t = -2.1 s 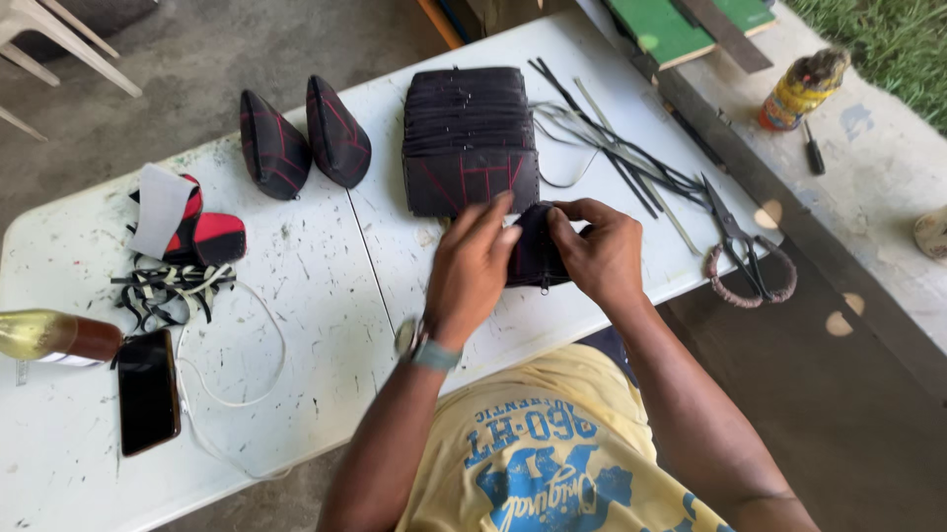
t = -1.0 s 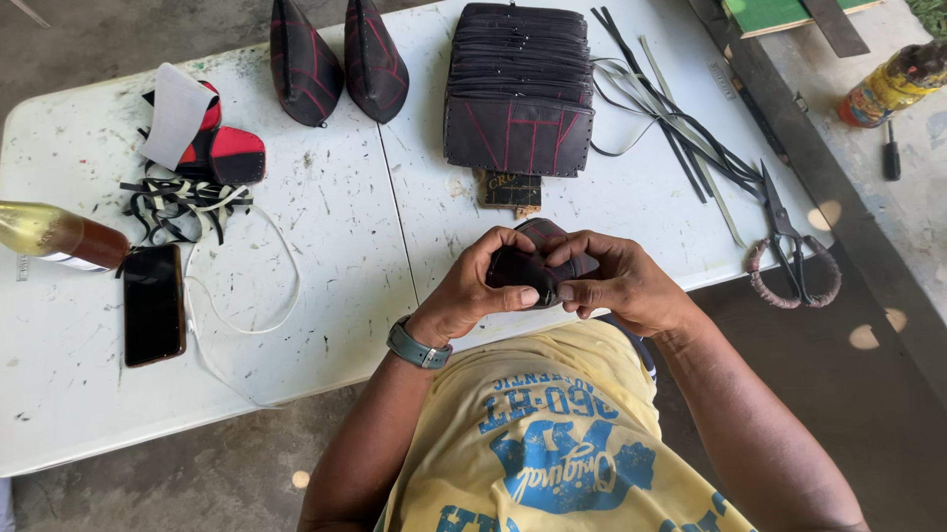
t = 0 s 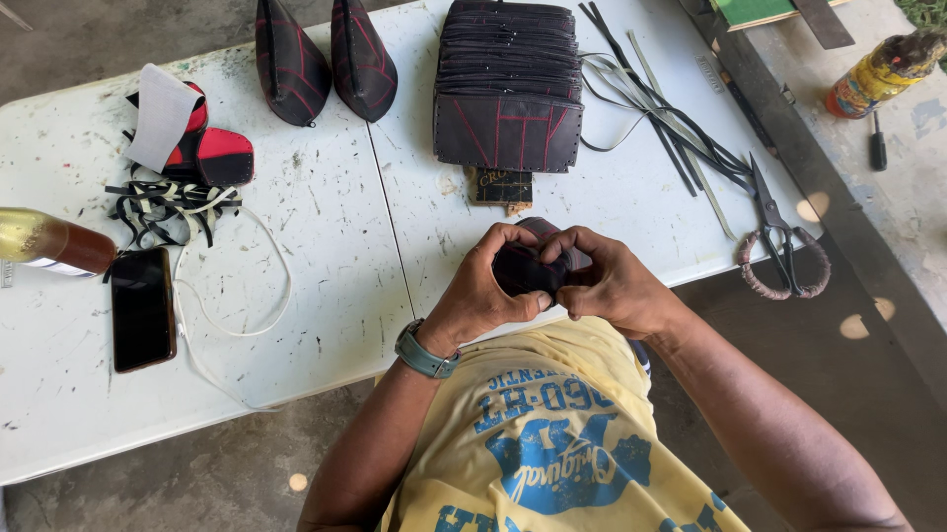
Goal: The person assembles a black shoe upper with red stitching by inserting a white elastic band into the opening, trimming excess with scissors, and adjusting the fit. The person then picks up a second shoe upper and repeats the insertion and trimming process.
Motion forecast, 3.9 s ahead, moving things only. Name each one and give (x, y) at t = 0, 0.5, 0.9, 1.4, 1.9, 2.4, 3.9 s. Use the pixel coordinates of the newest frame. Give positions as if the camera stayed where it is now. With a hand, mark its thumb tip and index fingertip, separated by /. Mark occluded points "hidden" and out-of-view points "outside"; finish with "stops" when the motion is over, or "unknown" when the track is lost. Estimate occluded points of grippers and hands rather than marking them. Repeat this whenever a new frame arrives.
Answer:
black shoe upper with red stitching and red lining: (530, 263) (513, 260) (516, 261) (521, 260) (501, 280) (496, 279) (456, 224)
left hand: (542, 303)/(533, 245) (524, 276)/(516, 238) (527, 280)/(516, 242) (516, 270)/(515, 235) (488, 292)/(524, 250) (502, 294)/(517, 254) (424, 238)/(442, 201)
right hand: (559, 303)/(546, 262) (552, 277)/(536, 241) (546, 284)/(531, 247) (546, 261)/(536, 236) (546, 281)/(526, 249) (553, 290)/(531, 263) (569, 352)/(614, 329)

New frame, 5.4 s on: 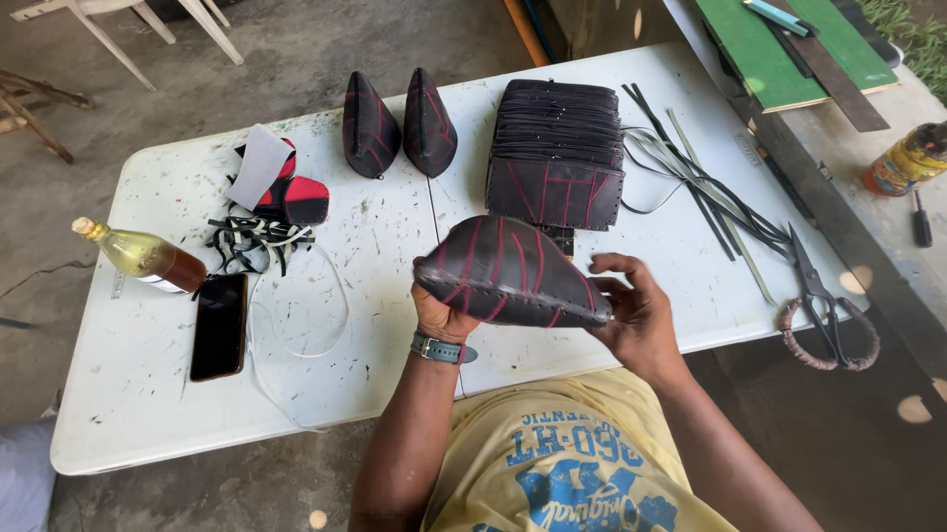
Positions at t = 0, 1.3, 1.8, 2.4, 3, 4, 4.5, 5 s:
black shoe upper with red stitching and red lining: (511, 275) (537, 258) (554, 275) (549, 279) (536, 261) (526, 256) (530, 270) (556, 287)
thin band, white on one side and black on the other: (664, 198) (664, 198) (664, 198) (664, 198) (650, 167) (758, 309) (645, 284) (626, 298)
left hand: (420, 246)/(466, 218) (568, 308)/(559, 263) (576, 342)/(590, 264) (577, 333)/(569, 281) (557, 273)/(556, 262) (511, 267)/(505, 241) (525, 288)/(520, 266) (523, 279)/(550, 274)
right hand: (582, 322)/(599, 279) (633, 293)/(642, 312) (573, 339)/(570, 319) (565, 332)/(568, 322) (636, 195)/(633, 187) (815, 305)/(825, 287) (616, 285)/(615, 278) (581, 305)/(606, 286)

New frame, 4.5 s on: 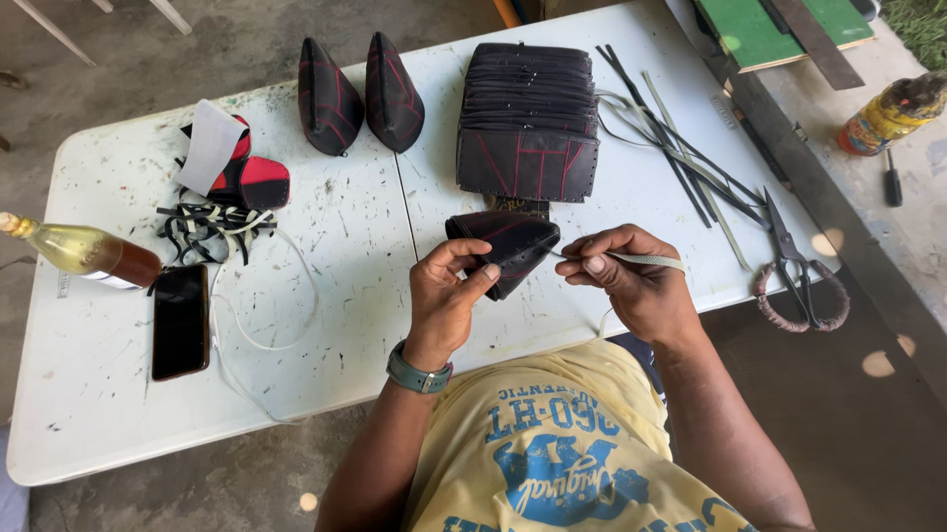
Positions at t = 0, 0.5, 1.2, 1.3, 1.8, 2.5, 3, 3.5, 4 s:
black shoe upper with red stitching and red lining: (503, 248) (530, 266) (538, 275) (540, 275) (538, 272) (538, 274) (536, 272) (506, 255) (524, 257)
thin band, white on one side and black on the other: (621, 257) (603, 272) (614, 284) (616, 284) (614, 286) (622, 267) (616, 268) (623, 261) (645, 281)
left hand: (499, 268)/(492, 244) (496, 259)/(524, 252) (514, 274)/(543, 271) (517, 276)/(544, 271) (553, 299)/(546, 273) (542, 299)/(533, 281) (537, 299)/(528, 284) (515, 286)/(494, 262) (498, 318)/(474, 291)
right hand: (592, 261)/(591, 253) (557, 283)/(582, 263) (584, 290)/(613, 273) (585, 289)/(614, 273) (584, 289)/(602, 278) (602, 269)/(608, 266) (594, 270)/(605, 267) (618, 268)/(627, 255) (625, 286)/(658, 269)

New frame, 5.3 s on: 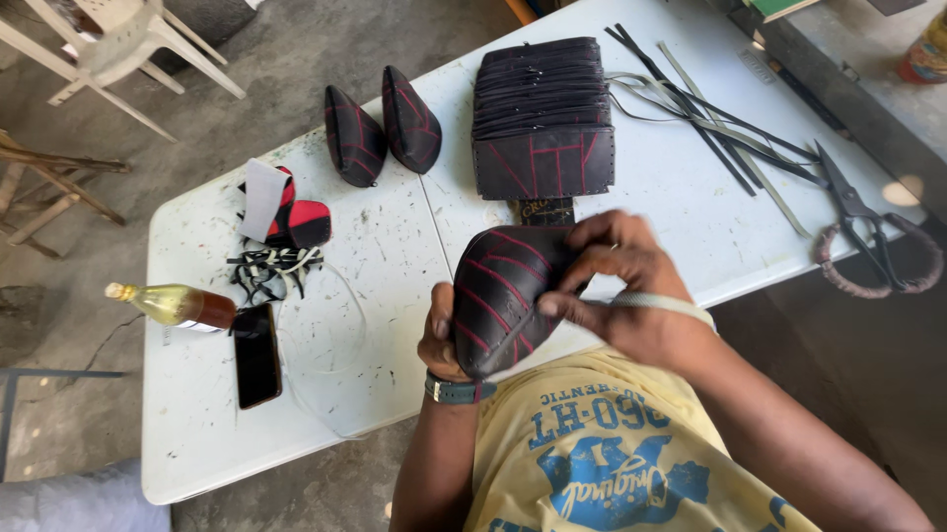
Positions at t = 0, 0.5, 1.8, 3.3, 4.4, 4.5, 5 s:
black shoe upper with red stitching and red lining: (506, 296) (569, 274) (577, 302) (606, 251) (606, 275) stops
thin band, white on one side and black on the other: (599, 299) (658, 285) (660, 270) (659, 233) (627, 289) stops
left hand: (444, 356)/(445, 334) (558, 323)/(540, 258) (614, 278)/(608, 235) (585, 293)/(604, 239) (611, 328)/(589, 289) stops
right hand: (556, 307)/(572, 292) (603, 289)/(615, 280) (614, 276)/(622, 270) (640, 273)/(642, 267) (661, 261)/(669, 257) stops

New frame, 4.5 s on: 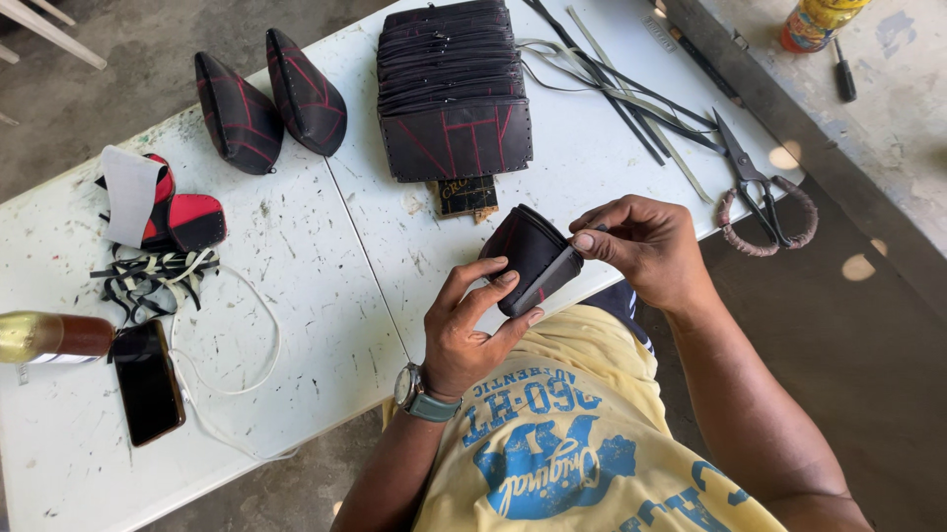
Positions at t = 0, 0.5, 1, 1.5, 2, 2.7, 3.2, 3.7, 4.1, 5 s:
black shoe upper with red stitching and red lining: (530, 260) (531, 261) (534, 264) (490, 378) (535, 381) (496, 373) (551, 258) (622, 267) (635, 267) (465, 227)
thin band, white on one side and black on the other: (550, 272) (547, 274) (547, 278) (525, 391) (577, 396) (528, 386) (574, 261) (649, 273) (659, 283) hidden
large scissors with wrapped handles: (749, 177) (749, 177) (749, 177) (749, 177) (749, 177) (785, 211) (708, 263) (751, 280) (764, 288) (724, 168)
left hand: (537, 315)/(512, 278) (534, 312)/(512, 276) (532, 316)/(513, 279) (480, 327)/(454, 269) (551, 408)/(555, 289) (508, 403)/(497, 371) (549, 293)/(554, 246) (627, 273)/(636, 255) (640, 268)/(650, 253) (477, 256)/(473, 232)
right hand: (581, 241)/(586, 235) (578, 241)/(584, 237) (564, 261)/(552, 185) (513, 424)/(467, 288) (614, 330)/(610, 253) (732, 240)/(752, 238) (712, 289)/(737, 253) (764, 303)/(763, 256) (762, 302)/(770, 288) (596, 183)/(566, 155)

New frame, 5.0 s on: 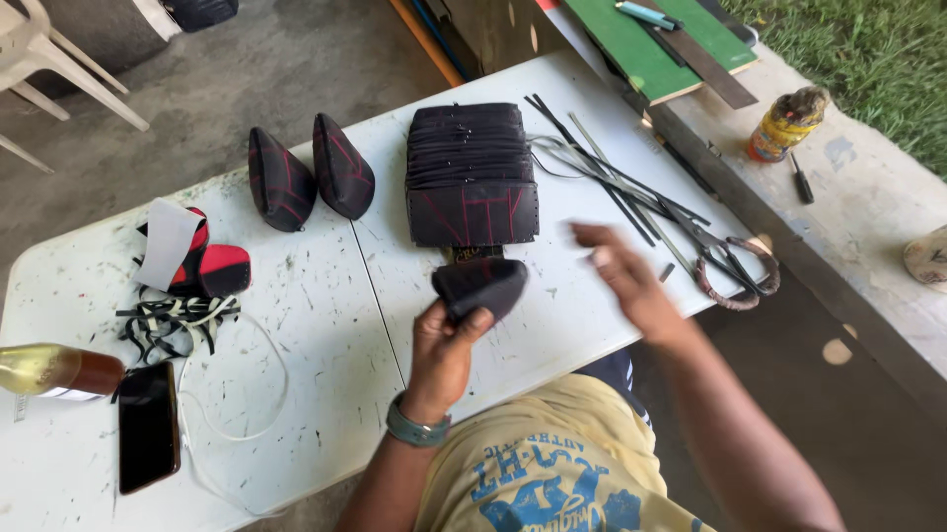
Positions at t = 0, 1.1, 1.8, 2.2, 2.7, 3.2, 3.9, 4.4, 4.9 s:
black shoe upper with red stitching and red lining: (479, 288) (435, 267) (433, 293) (426, 291) (440, 294) (424, 286) (433, 289) (482, 264) (442, 316)
left hand: (490, 314)/(486, 293) (497, 291)/(504, 269) (520, 315)/(493, 250) (485, 327)/(489, 294) (464, 297)/(489, 267) (501, 334)/(497, 265) (457, 358)/(484, 334) (455, 288)/(459, 268) (502, 358)/(487, 340)
right hand: (598, 256)/(571, 231) (492, 156)/(455, 169) (476, 197)/(448, 203) (496, 259)/(445, 239) (461, 277)/(440, 237) (457, 304)/(472, 221) (471, 343)/(434, 231) (483, 301)/(491, 234) (496, 366)/(477, 353)

